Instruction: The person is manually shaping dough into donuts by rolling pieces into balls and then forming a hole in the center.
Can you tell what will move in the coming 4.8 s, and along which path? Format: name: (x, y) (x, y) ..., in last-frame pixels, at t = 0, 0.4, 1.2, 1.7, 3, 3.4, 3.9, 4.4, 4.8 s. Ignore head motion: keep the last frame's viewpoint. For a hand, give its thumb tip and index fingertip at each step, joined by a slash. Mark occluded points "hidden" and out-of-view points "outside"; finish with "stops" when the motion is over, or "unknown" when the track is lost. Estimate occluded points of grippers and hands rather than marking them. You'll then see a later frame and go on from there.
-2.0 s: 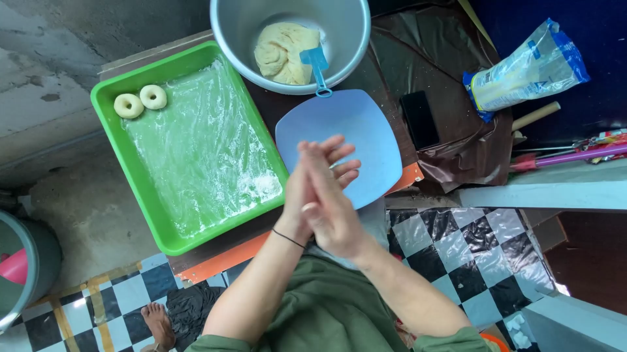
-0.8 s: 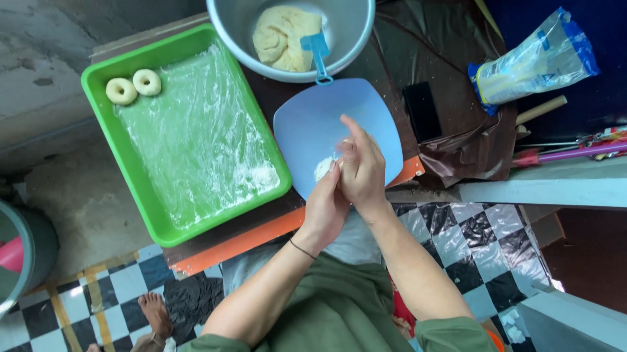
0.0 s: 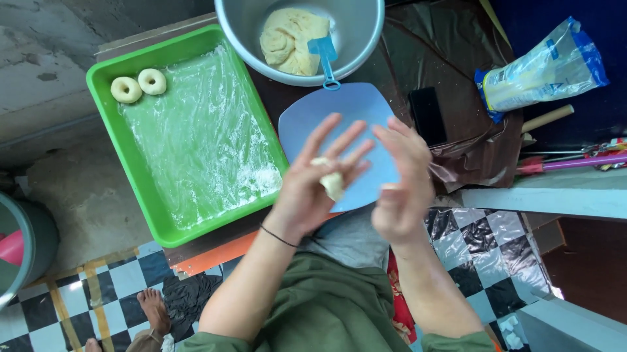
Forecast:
small pale dough piece: (331, 183) (339, 172) (354, 152) (341, 179) (348, 159) (300, 142) (341, 133) hidden hidden
left hand: (338, 165)/(334, 114) (336, 162)/(347, 134) (350, 166)/(358, 144) (338, 156)/(342, 130) (344, 169)/(354, 148) (266, 140)/(295, 122) (281, 135)/(335, 118) (330, 147)/(351, 133) (275, 124)/(321, 93)
right hand: (387, 186)/(378, 130) (349, 177)/(355, 115) (370, 110)/(355, 108) (372, 149)/(365, 117) (361, 119)/(364, 95) (333, 176)/(335, 149) (303, 230)/(311, 177) (312, 183)/(315, 125) (287, 234)/(304, 155)

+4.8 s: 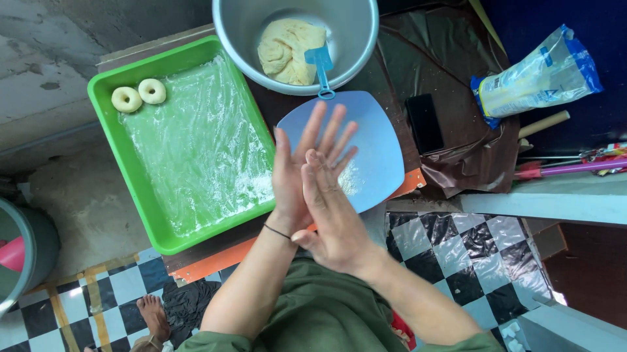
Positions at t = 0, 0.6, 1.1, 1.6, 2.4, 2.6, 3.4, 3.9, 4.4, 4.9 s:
small pale dough piece: hidden hidden (303, 149) (333, 139) hidden hidden (344, 170) stops
left hand: (275, 133)/(321, 103) (325, 167)/(347, 149) (291, 140)/(302, 131) (282, 142)/(334, 129) (320, 173)/(363, 145) (311, 146)/(345, 122) (332, 163)/(347, 145) (322, 157)/(353, 141) (343, 183)/(368, 164) (335, 176)/(354, 156)
right hand: (287, 242)/(303, 164) (334, 145)/(350, 101) (356, 152)/(351, 137) (335, 209)/(311, 176) (322, 189)/(329, 127) (298, 212)/(316, 148) (364, 145)/(356, 100) (310, 239)/(314, 159) (346, 199)/(351, 134) (357, 138)/(355, 105)

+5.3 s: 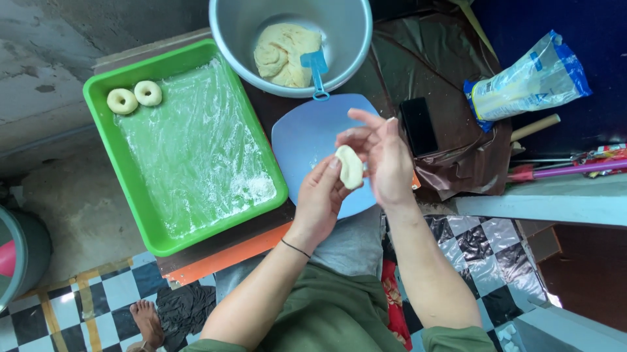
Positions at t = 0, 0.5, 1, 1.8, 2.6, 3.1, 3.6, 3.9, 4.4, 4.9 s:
small pale dough piece: (350, 167) (333, 184) (363, 174) hidden (364, 169) (370, 163) (375, 157) (369, 161) stops
left hand: (335, 163)/(346, 152) (318, 177)/(322, 152) (306, 213)/(299, 211) (311, 209)/(315, 223) (303, 195)/(305, 206) (304, 200)/(305, 209) (301, 200)/(300, 209) (305, 198)/(304, 205) (305, 194)/(310, 206) (304, 190)/(308, 199)
right hand: (397, 120)/(353, 110) (334, 193)/(333, 177) (361, 177)/(359, 165) (333, 117)/(345, 94) (359, 192)/(364, 164) (331, 104)/(340, 83) (367, 173)/(371, 166) (371, 165)/(364, 154) (336, 100)/(350, 78) (361, 175)/(374, 153)

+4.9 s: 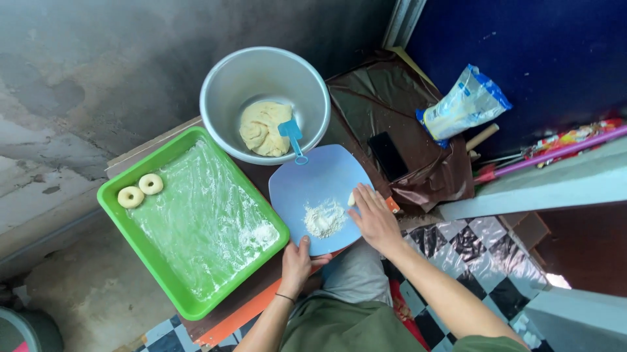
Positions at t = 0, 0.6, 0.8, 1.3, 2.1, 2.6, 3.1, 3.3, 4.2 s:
small pale dough piece: (353, 198) (349, 198) (348, 198) (345, 193) (340, 185) (343, 189) (347, 194) (348, 191) (354, 181)
left hand: (303, 237)/(308, 243) (304, 240)/(306, 246) (304, 240)/(306, 245) (307, 242)/(309, 248) (321, 238)/(319, 254) (302, 241)/(305, 247) (304, 241)/(306, 246) (306, 243)/(308, 248) (304, 239)/(301, 241)
right hand: (349, 211)/(354, 189) (316, 168)/(315, 149) (348, 215)/(346, 190) (326, 145)/(334, 127) (342, 180)/(335, 168) (324, 181)/(321, 165) (348, 193)/(341, 180) (321, 152)/(326, 133) (353, 189)/(341, 180)

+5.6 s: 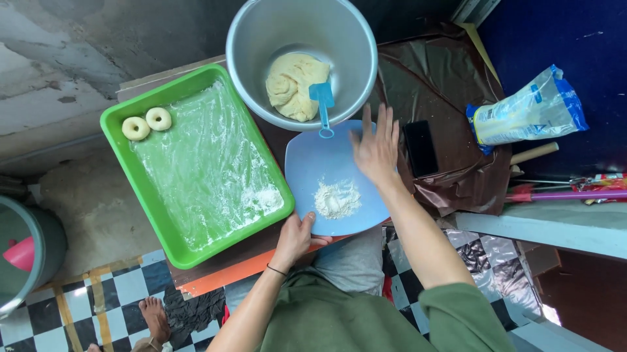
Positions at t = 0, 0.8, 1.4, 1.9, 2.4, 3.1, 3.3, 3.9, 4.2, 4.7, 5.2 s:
small pale dough piece: hidden (367, 179) (370, 181) (373, 183) (371, 183) (368, 183) (368, 183) (367, 183) (363, 180) (373, 182) (384, 184)
left hand: (310, 213)/(313, 219) (306, 209)/(306, 215) (314, 205)/(315, 217) (307, 209)/(306, 213) (307, 212)/(310, 218) (308, 216)/(305, 217) (325, 216)/(319, 226) (312, 207)/(312, 221) (317, 211)/(314, 224) stops
right hand: (350, 131)/(367, 107) (370, 184)/(364, 169) (339, 127)/(343, 109) (375, 189)/(368, 175) (344, 109)/(352, 98) (370, 185)/(363, 169) (344, 141)/(359, 119) (361, 197)/(355, 181) (359, 185)/(362, 167) (347, 117)/(354, 103) (383, 185)/(376, 174)

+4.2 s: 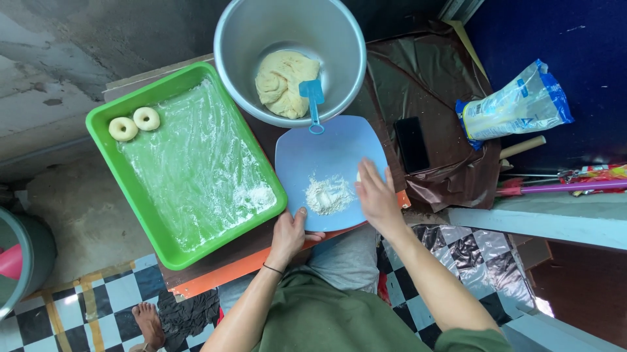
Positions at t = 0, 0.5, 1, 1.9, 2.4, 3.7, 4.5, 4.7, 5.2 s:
small pale dough piece: (360, 177) (370, 179) (380, 181) (366, 185) hidden hidden hidden hidden (380, 176)
left hand: (313, 209)/(311, 221) (317, 210)/(313, 226) (315, 211)/(313, 226) (303, 209)/(301, 209) (316, 212)/(309, 229) (317, 210)/(312, 230) (317, 209)/(310, 223) (303, 207)/(305, 214) (303, 208)/(301, 209)
right hand: (356, 183)/(358, 164) (343, 114)/(350, 101) (379, 182)/(373, 171) (362, 197)/(360, 178) (340, 139)/(356, 115) (340, 111)/(346, 96) (336, 146)/(349, 126) (337, 110)/(347, 94) (373, 176)/(371, 166)

